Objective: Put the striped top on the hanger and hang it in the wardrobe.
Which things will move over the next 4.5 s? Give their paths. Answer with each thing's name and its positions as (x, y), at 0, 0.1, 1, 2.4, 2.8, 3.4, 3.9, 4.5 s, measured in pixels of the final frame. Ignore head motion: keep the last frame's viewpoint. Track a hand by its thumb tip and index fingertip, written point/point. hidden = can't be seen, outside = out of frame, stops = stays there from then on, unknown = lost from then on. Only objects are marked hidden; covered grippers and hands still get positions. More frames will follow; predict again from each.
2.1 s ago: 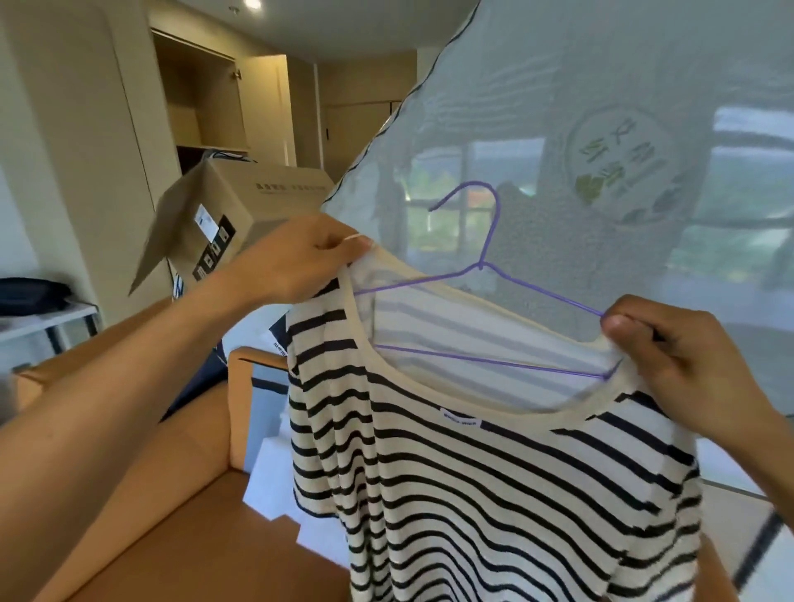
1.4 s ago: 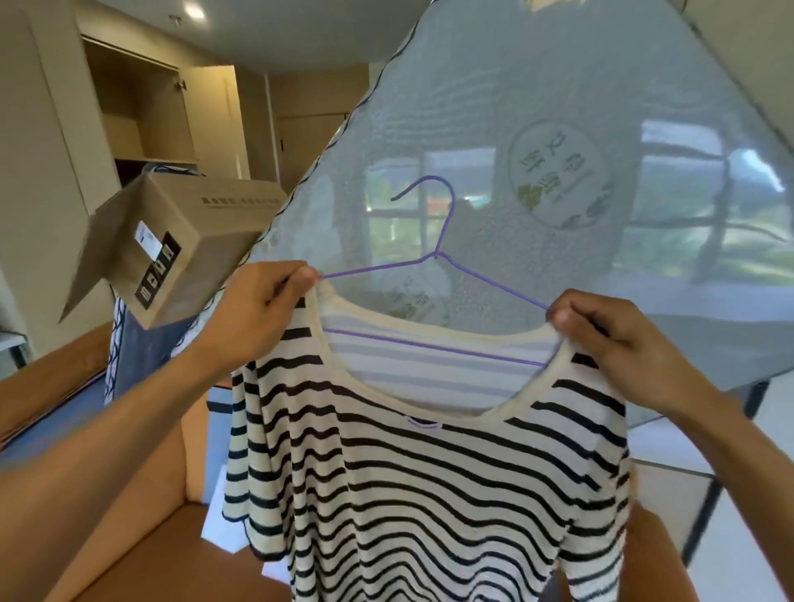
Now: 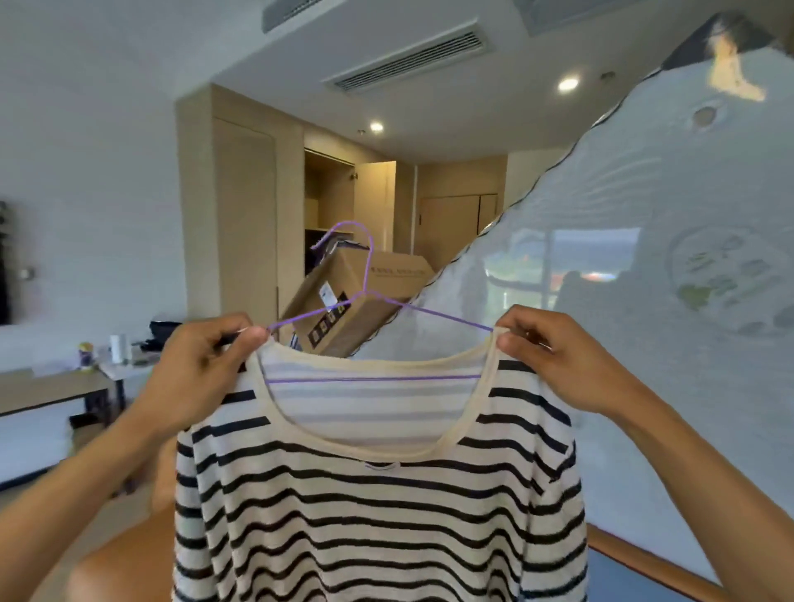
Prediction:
black and white striped top: (378, 521) (330, 520) outside outside outside outside (28, 334) (144, 313)
purple wire hanger: (366, 293) (318, 276) outside outside outside outside (68, 286) (167, 279)
left hand: (262, 326)/(246, 357) (204, 308)/(190, 343) outside outside outside outside (52, 299)/(59, 303) (145, 287)/(151, 292)
right hand: (495, 335)/(507, 354) (447, 320)/(467, 342) outside outside outside outside (69, 297)/(63, 298) (165, 288)/(161, 294)

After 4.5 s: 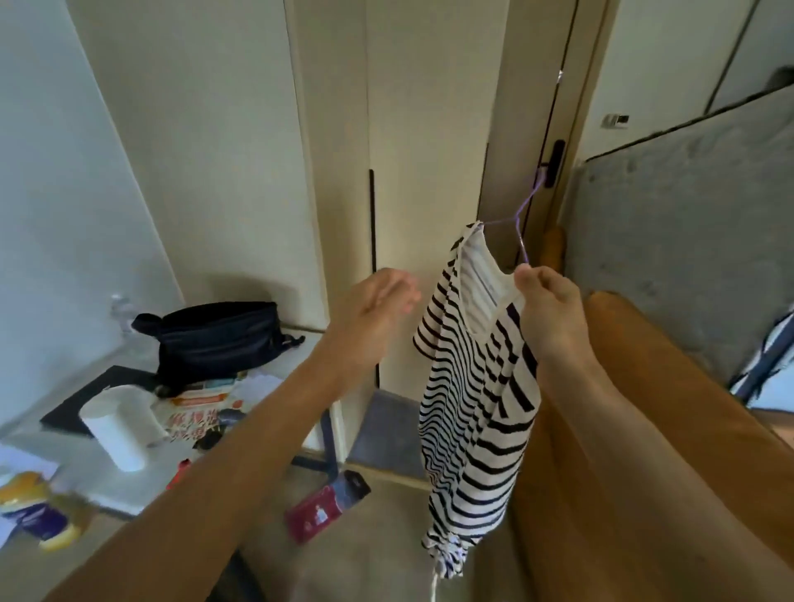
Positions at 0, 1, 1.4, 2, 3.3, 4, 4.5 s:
black and white striped top: (478, 397) (522, 278) (530, 249) (530, 221) (399, 154) (349, 139) (351, 157)
purple wire hanger: (517, 218) (532, 140) (531, 129) (520, 118) (428, 69) (387, 63) (392, 70)
left hand: (411, 276)/(422, 289) (497, 170)/(507, 177) (515, 163)/(522, 170) (519, 149)/(522, 150) (424, 95)/(428, 99) (397, 87)/(400, 92) (401, 91)/(403, 96)
right hand: (522, 266)/(514, 294) (538, 162)/(534, 173) (542, 148)/(539, 157) (532, 134)/(530, 142) (424, 74)/(421, 82) (380, 68)/(375, 70) (383, 72)/(383, 70)

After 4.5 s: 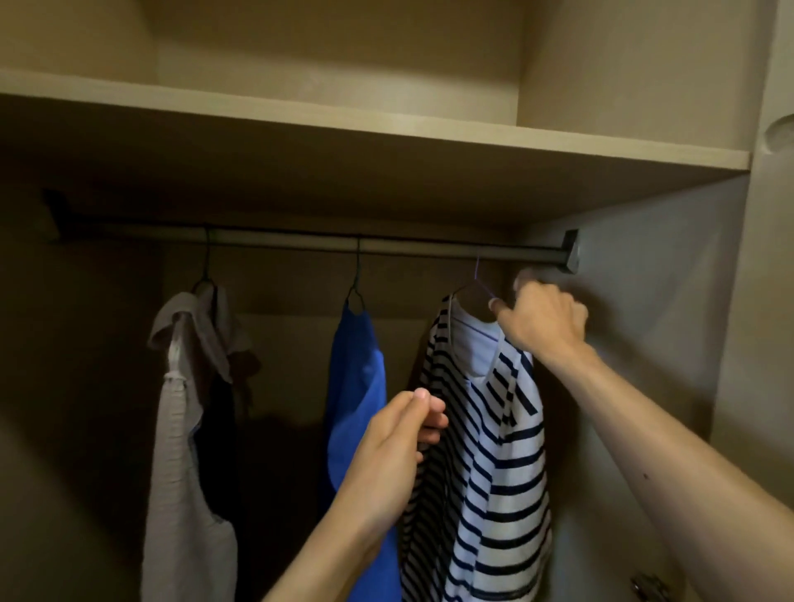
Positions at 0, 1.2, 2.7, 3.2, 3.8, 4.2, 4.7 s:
light wood wardrobe door: (763, 335) (763, 335) (763, 335) (763, 335) (763, 335) (763, 335) outside

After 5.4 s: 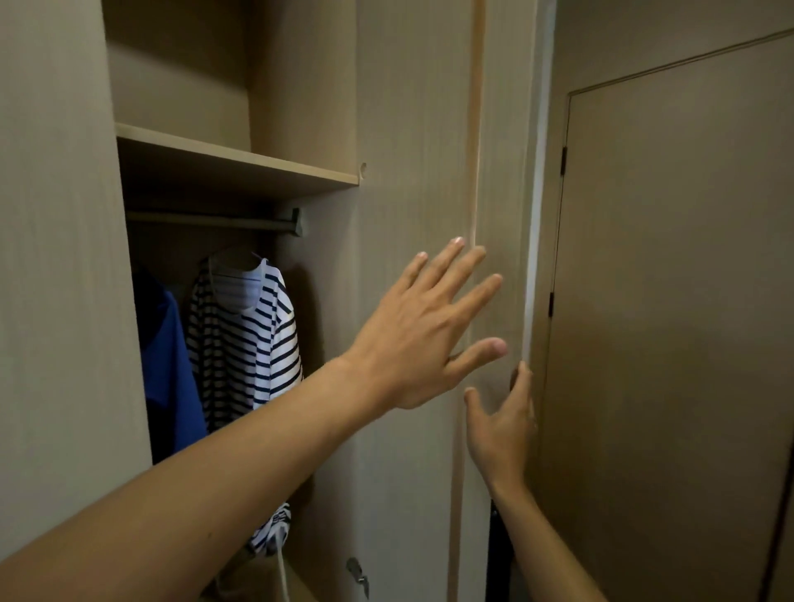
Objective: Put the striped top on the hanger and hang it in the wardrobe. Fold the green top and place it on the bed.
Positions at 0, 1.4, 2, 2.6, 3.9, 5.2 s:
light wood wardrobe door: (440, 298) (268, 319) (209, 338) hidden hidden hidden
left hand: (503, 341)/(497, 272) (204, 319)/(199, 279) (117, 322)/(102, 286) unknown
right hand: (468, 387)/(522, 357) (125, 418)/(169, 359) (17, 443)/(47, 385) unknown

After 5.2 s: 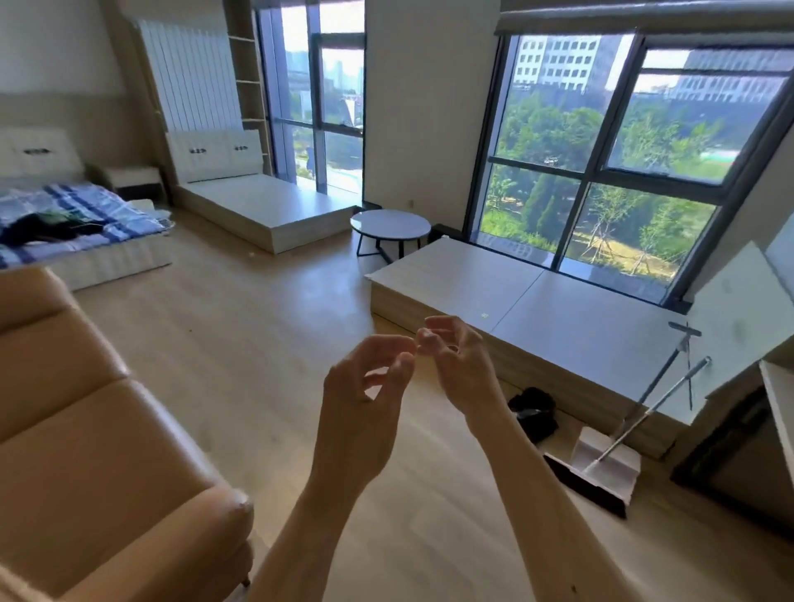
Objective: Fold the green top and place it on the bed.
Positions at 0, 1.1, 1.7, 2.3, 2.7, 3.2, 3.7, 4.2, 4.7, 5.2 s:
left hand: (407, 352)/(422, 347) (281, 163)/(283, 164) (201, 149)/(203, 153) (149, 134)/(151, 136) (116, 133)/(119, 133) (85, 124)/(87, 123) (63, 124)/(66, 124) (59, 147)/(61, 148) (77, 195)/(72, 195) (68, 232)/(62, 221)
right hand: (421, 326)/(422, 321) (284, 179)/(282, 181) (207, 168)/(207, 169) (154, 141)/(152, 143) (122, 141)/(122, 143) (92, 134)/(92, 136) (68, 134)/(68, 136) (68, 158)/(68, 158) (77, 190)/(79, 192) (78, 220)/(87, 219)

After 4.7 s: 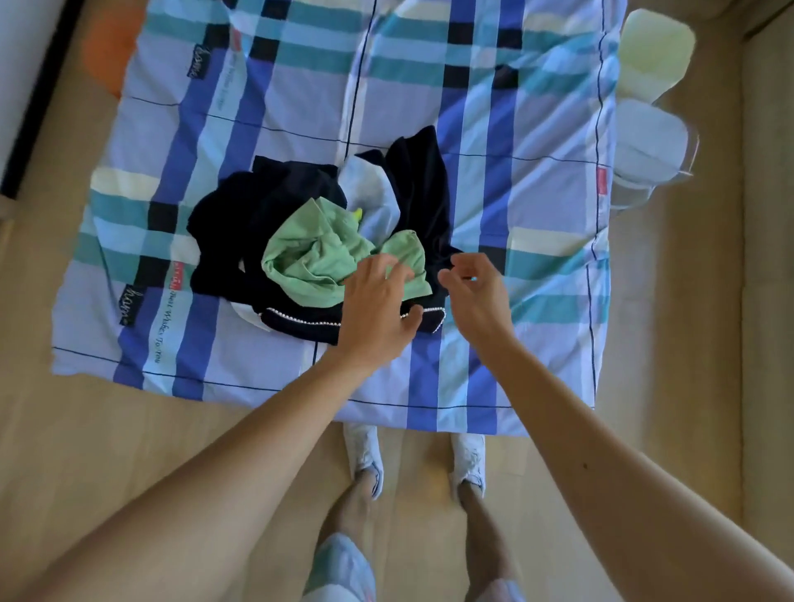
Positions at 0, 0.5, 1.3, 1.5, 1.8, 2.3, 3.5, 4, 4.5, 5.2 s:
green top: (325, 253) (312, 253) (232, 248) (236, 231) (304, 150) hidden hidden hidden hidden hidden
black garment with pearl trim: (419, 242) (419, 242) (315, 263) (305, 279) stops
left hand: (418, 309)/(408, 277) (347, 297)/(358, 237) (238, 251)/(247, 242) (245, 210)/(252, 209) (320, 101)/(312, 116) unknown
right hand: (442, 273)/(449, 263) (396, 266)/(432, 233) (313, 250)/(337, 229) (299, 258)/(319, 206) (314, 146)/(309, 123) unknown

